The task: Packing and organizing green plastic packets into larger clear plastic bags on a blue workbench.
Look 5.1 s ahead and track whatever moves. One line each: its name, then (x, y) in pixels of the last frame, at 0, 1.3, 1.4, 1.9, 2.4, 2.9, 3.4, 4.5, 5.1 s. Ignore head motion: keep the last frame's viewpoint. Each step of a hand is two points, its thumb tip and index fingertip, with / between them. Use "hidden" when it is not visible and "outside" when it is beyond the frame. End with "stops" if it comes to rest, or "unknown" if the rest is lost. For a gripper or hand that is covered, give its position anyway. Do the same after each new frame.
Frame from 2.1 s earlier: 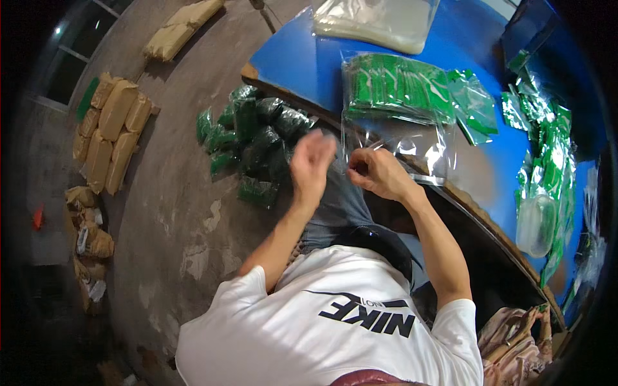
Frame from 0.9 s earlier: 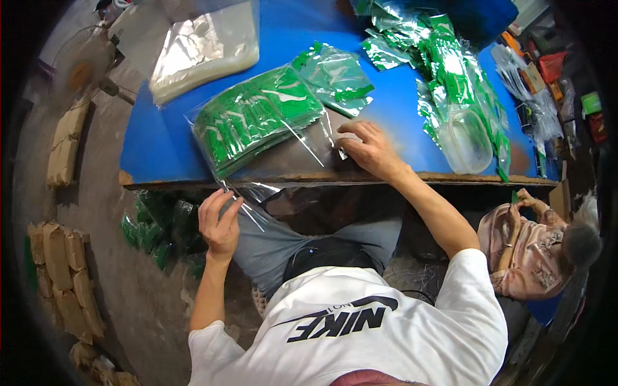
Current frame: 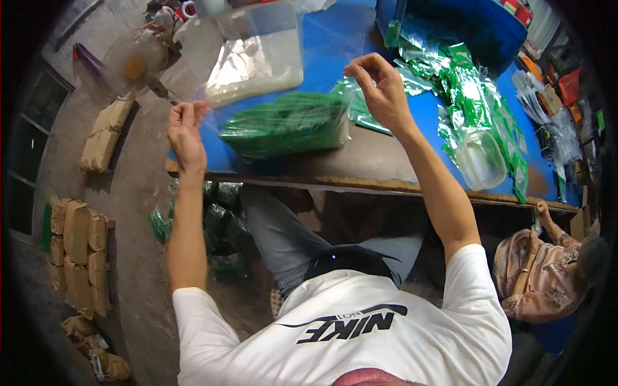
clear bag filled with green packets: (284, 124) (291, 158) (293, 157) (296, 173) (252, 216) (185, 209) (204, 216) stops
stack of green packets: hidden hidden hidden hidden hidden hidden (298, 177) (311, 187) (310, 181)
left hand: (191, 104)/(194, 103) (227, 172)/(229, 178) (222, 170)/(223, 175) (249, 167)/(224, 171) (215, 208)/(233, 202) (172, 231)/(186, 235) (310, 184)/(312, 177) (303, 191)/(316, 189) (314, 196)/(316, 188)
right hand: (353, 68)/(352, 70) (273, 134)/(286, 124) (277, 134)/(291, 125) (319, 129)/(341, 114) (298, 141)/(303, 134) (363, 118)/(368, 91) (331, 170)/(335, 158) (362, 145)/(360, 134) (349, 189)/(340, 166)

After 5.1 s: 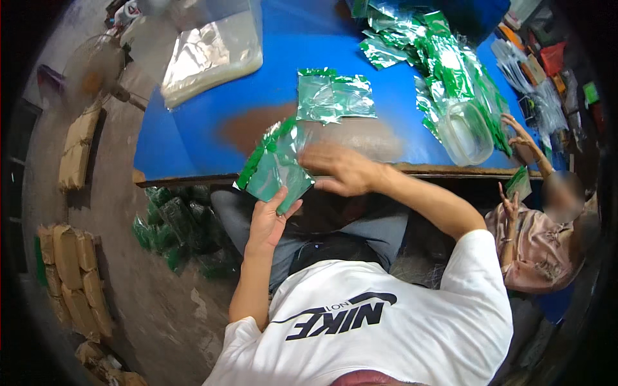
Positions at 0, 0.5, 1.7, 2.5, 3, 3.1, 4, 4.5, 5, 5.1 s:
stack of green packets: (276, 172) (288, 175) (248, 188) (234, 178) (236, 168) (237, 170) (244, 163) (249, 187) (254, 199) (263, 202)
left hand: (282, 188)/(284, 178) (299, 193)/(298, 183) (262, 198)/(255, 181) (248, 191)/(232, 174) (250, 182)/(233, 165) (249, 183)/(232, 167) (256, 177)/(244, 162) (260, 200)/(255, 184) (265, 212)/(262, 195) (272, 216)/(271, 197)
right hand: (319, 175)/(306, 151) (326, 146)/(326, 129) (285, 132)/(283, 120) (402, 24)/(395, 6) (374, 59)/(376, 44) (362, 66)/(373, 47) (327, 49)/(354, 35) (362, 57)/(380, 44) (317, 181)/(310, 151) (328, 159)/(324, 143)

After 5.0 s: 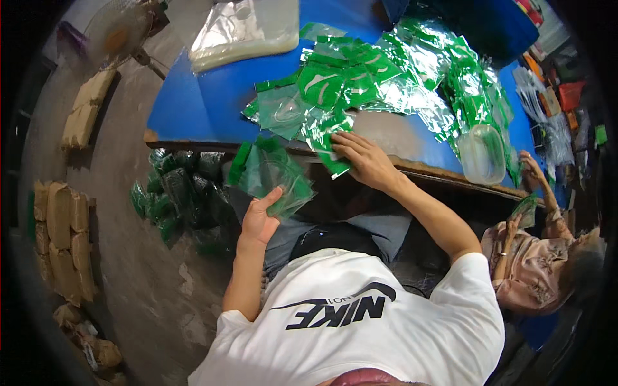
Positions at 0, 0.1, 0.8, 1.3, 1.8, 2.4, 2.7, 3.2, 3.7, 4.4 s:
stack of green packets: (270, 176) (279, 179) (252, 165) (254, 162) (267, 172) (270, 164) (286, 173) (278, 179) (273, 174) (268, 162)
small bunch of green packets: hidden hidden hidden hidden hidden (320, 88) (318, 105) (314, 138) hidden hidden
left hand: (280, 190)/(278, 172) (286, 194)/(287, 176) (257, 173)/(254, 162) (259, 175)/(259, 162) (276, 198)/(272, 171) (264, 190)/(270, 178) (286, 188)/(293, 175) (286, 192)/(283, 174) (278, 190)/(275, 172) (271, 181)/(280, 169)
right hand: (336, 167)/(334, 137) (352, 147)/(350, 132) (287, 152)/(283, 133) (313, 102)/(317, 80) (326, 134)/(329, 137) (315, 101)/(311, 86) (341, 123)/(351, 101) (352, 150)/(356, 143) (340, 151)/(334, 138) (320, 168)/(308, 144)

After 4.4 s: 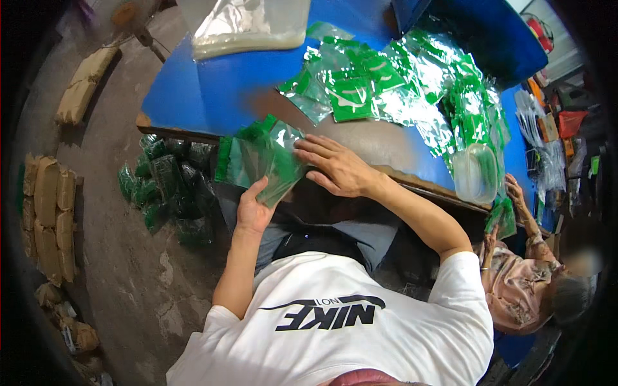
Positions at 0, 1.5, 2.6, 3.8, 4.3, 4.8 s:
stack of green packets: (261, 159) (273, 158) (256, 157) (285, 157) (273, 164) (292, 164)
left hand: (262, 178)/(272, 167) (269, 180)/(272, 163) (252, 183)/(253, 164) (276, 185)/(282, 168) (263, 194)/(269, 177) (286, 187)/(288, 169)
right hand: (312, 170)/(303, 144) (322, 163)/(320, 140) (298, 139)/(299, 132) (325, 134)/(323, 143) (330, 157)/(343, 122) (313, 121)/(307, 112)

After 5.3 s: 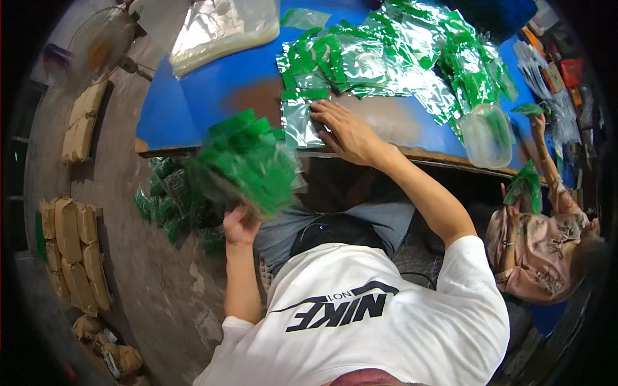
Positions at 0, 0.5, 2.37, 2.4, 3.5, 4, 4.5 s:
stack of green packets: (246, 164) (266, 157) (276, 96) (274, 92) (313, 81) (246, 101) (318, 92)
left hand: (243, 205)/(243, 183) (260, 186)/(264, 169) (286, 142)/(282, 119) (292, 137)/(284, 112) (299, 121)/(264, 90) (252, 130)/(205, 101) (316, 125)/(276, 69)
right hand: (322, 133)/(317, 114) (347, 131)/(342, 113) (318, 102)/(322, 85) (315, 103)/(323, 74) (301, 103)/(312, 75) (338, 67)/(344, 49) (371, 68)/(336, 70)

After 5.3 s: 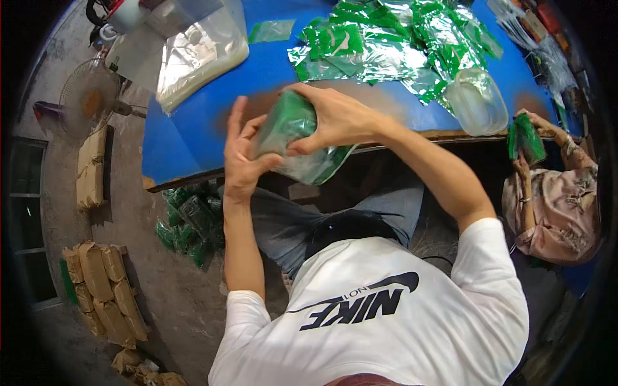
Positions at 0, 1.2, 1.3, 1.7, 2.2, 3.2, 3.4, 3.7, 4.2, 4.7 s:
stack of green packets: (297, 137) (355, 121) (353, 119) (346, 118) (345, 111) (304, 97) (306, 107) (336, 125) (340, 139) (340, 139)
large clear plastic bag: hidden hidden hidden (178, 65) (192, 122) (305, 121) (300, 122) (326, 133) (321, 137) (324, 141)
large clear plastic bag: hidden hidden hidden (178, 65) (192, 122) (257, 161) (258, 162) (221, 105) (207, 65) (199, 54)
left hand: (282, 146)/(255, 102) (193, 64)/(191, 70) (195, 64)/(193, 69) (187, 66)/(185, 75) (194, 78)/(189, 90) (234, 121)/(222, 116) (235, 116)/(230, 116) (171, 67)/(169, 69) (170, 50)/(168, 50) (209, 47)/(195, 44)
right hand: (295, 150)/(279, 93) (380, 99)/(357, 100) (379, 99)/(356, 100) (366, 99)/(346, 102) (363, 95)/(347, 95) (318, 76)/(307, 84) (330, 87)/(321, 94) (351, 112)/(344, 114) (355, 119)/(348, 111) (354, 123)/(346, 113)

